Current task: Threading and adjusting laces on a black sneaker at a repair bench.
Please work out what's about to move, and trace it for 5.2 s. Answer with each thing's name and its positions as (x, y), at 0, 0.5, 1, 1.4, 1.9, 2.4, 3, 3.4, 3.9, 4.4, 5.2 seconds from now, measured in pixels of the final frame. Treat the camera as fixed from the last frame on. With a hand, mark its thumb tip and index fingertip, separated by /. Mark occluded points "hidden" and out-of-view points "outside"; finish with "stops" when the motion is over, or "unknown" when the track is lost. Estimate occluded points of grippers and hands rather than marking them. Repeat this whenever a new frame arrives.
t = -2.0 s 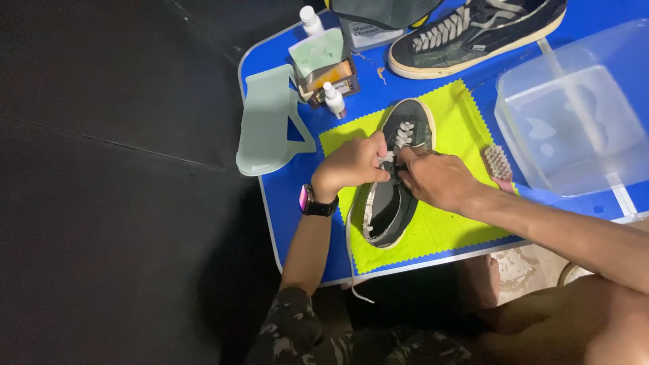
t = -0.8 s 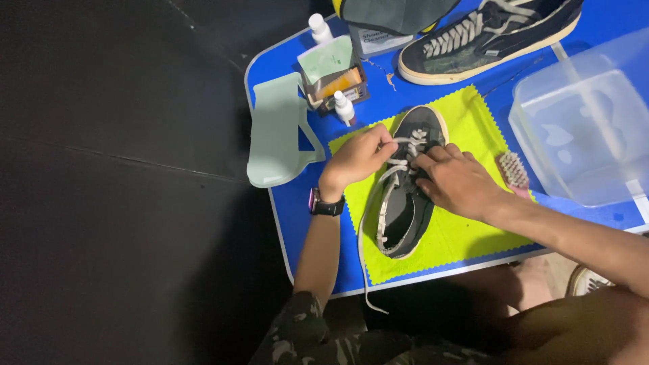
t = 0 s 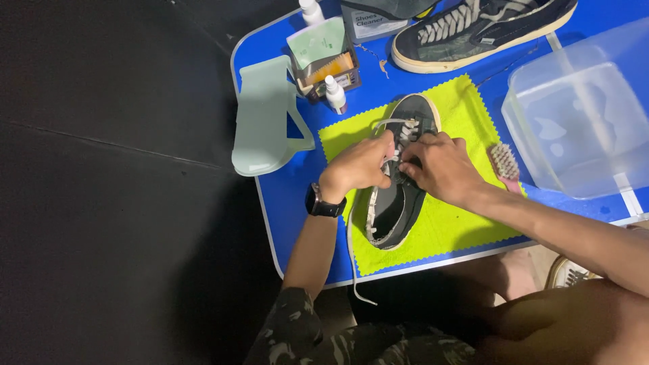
left hand: (389, 187)/(388, 159) (387, 176)/(384, 166) (388, 175)/(384, 172) (386, 176)/(381, 174) (384, 172)/(381, 172) (384, 173)/(381, 171) (385, 174)/(381, 172) (376, 163)/(375, 162) (379, 155)/(374, 163) (408, 176)/(396, 150) (395, 164)/(396, 148)

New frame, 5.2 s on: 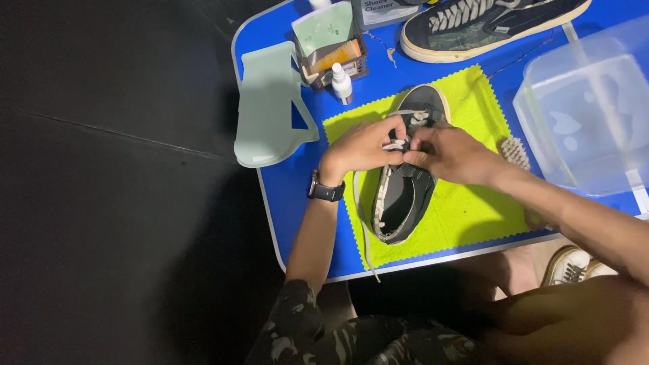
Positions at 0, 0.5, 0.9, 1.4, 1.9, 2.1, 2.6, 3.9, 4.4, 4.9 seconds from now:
white shoelace: (399, 144) (402, 142) (400, 143) (411, 140) (410, 137) (413, 139) (398, 144) (403, 144) (414, 131) (416, 131)
left hand: (402, 157)/(403, 140) (400, 157)/(401, 144) (401, 155)/(400, 143) (400, 153)/(398, 144) (399, 154)/(397, 142) (398, 154)/(395, 145) (399, 154)/(397, 142) (400, 155)/(396, 144) (397, 152)/(396, 142) (404, 133)/(401, 135)
right hand: (411, 157)/(413, 158) (416, 152)/(416, 155) (413, 156)/(412, 151) (441, 164)/(436, 155) (438, 152)/(435, 147) (493, 154)/(495, 158) (409, 156)/(416, 147) (420, 154)/(422, 147) (447, 174)/(440, 174) (430, 167)/(462, 169)

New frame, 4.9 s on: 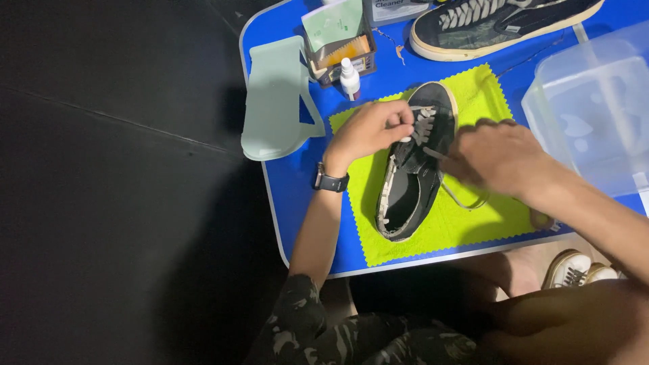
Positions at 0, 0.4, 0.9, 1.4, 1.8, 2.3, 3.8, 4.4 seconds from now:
left hand: (411, 129)/(408, 132) (413, 138)/(419, 139) (408, 129)/(411, 133) (412, 133)/(419, 142) (402, 129)/(411, 133) (407, 134)/(415, 140) (417, 137)/(423, 140) (421, 137)/(424, 136)
right hand: (436, 164)/(468, 167) (433, 154)/(430, 150) (440, 155)/(432, 151) (453, 167)/(427, 157) (457, 168)/(419, 147) (452, 169)/(429, 157) (446, 175)/(438, 167) (449, 175)/(424, 157)

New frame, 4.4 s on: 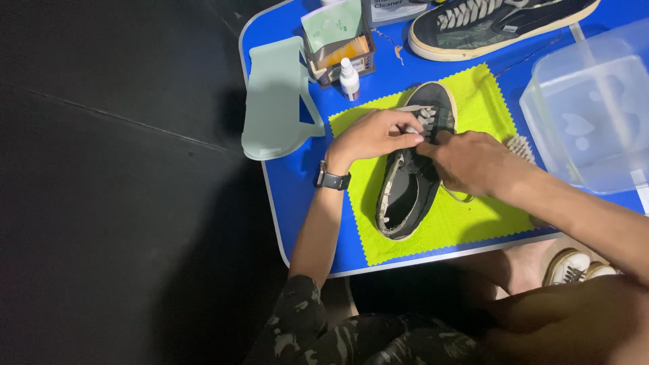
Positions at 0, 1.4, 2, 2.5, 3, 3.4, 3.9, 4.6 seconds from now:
left hand: (421, 135)/(424, 135) (428, 135)/(422, 136) (421, 131)/(413, 132) (405, 91)/(400, 81) (412, 129)/(415, 137) (415, 133)/(413, 137) (405, 117)/(406, 117) (411, 128)/(403, 132)
right hand: (449, 174)/(424, 156) (446, 171)/(434, 161) (447, 172)/(438, 166) (448, 180)/(425, 154) (446, 171)/(429, 160) (445, 168)/(429, 158) (446, 167)/(429, 157) (455, 173)/(435, 143)

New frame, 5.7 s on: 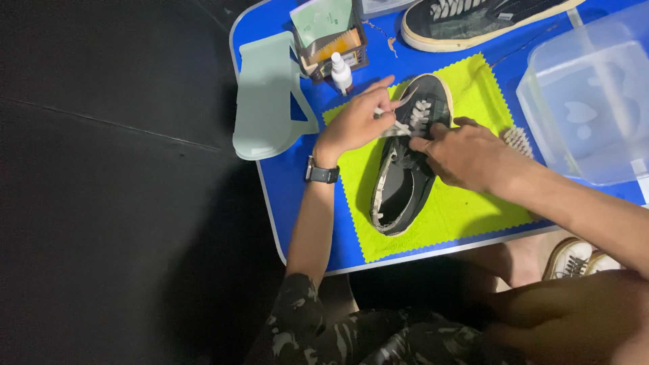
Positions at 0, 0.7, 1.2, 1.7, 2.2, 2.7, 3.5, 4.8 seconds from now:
small white spray bottle: (342, 74) (342, 74) (342, 74) (342, 74) (391, 78) (380, 64) (338, 69) (339, 71)
left hand: (392, 118)/(384, 120) (354, 73)/(354, 76) (410, 128)/(414, 122) (392, 99)/(392, 83) (379, 94)/(372, 67) (380, 85)/(366, 66) (353, 77)/(332, 63) (403, 129)/(400, 133)
right hand: (439, 159)/(419, 150) (431, 159)/(412, 143) (440, 159)/(421, 148) (437, 162)/(421, 150) (430, 161)/(410, 140) (436, 162)/(416, 150) (431, 160)/(411, 140) (439, 165)/(425, 143)

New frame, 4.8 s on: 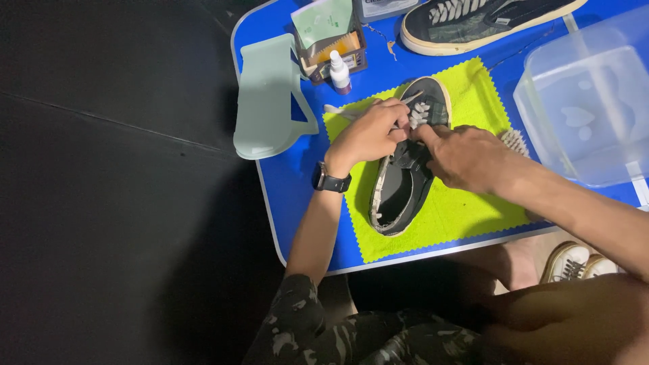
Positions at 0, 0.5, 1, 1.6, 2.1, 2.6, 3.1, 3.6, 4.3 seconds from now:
right hand: (438, 167)/(424, 145) (438, 163)/(413, 143) (437, 164)/(411, 144) (446, 151)/(433, 147) (441, 144)/(424, 137) (445, 141)/(412, 136) (454, 143)/(409, 144) (447, 143)/(411, 144) (438, 144)/(416, 146)

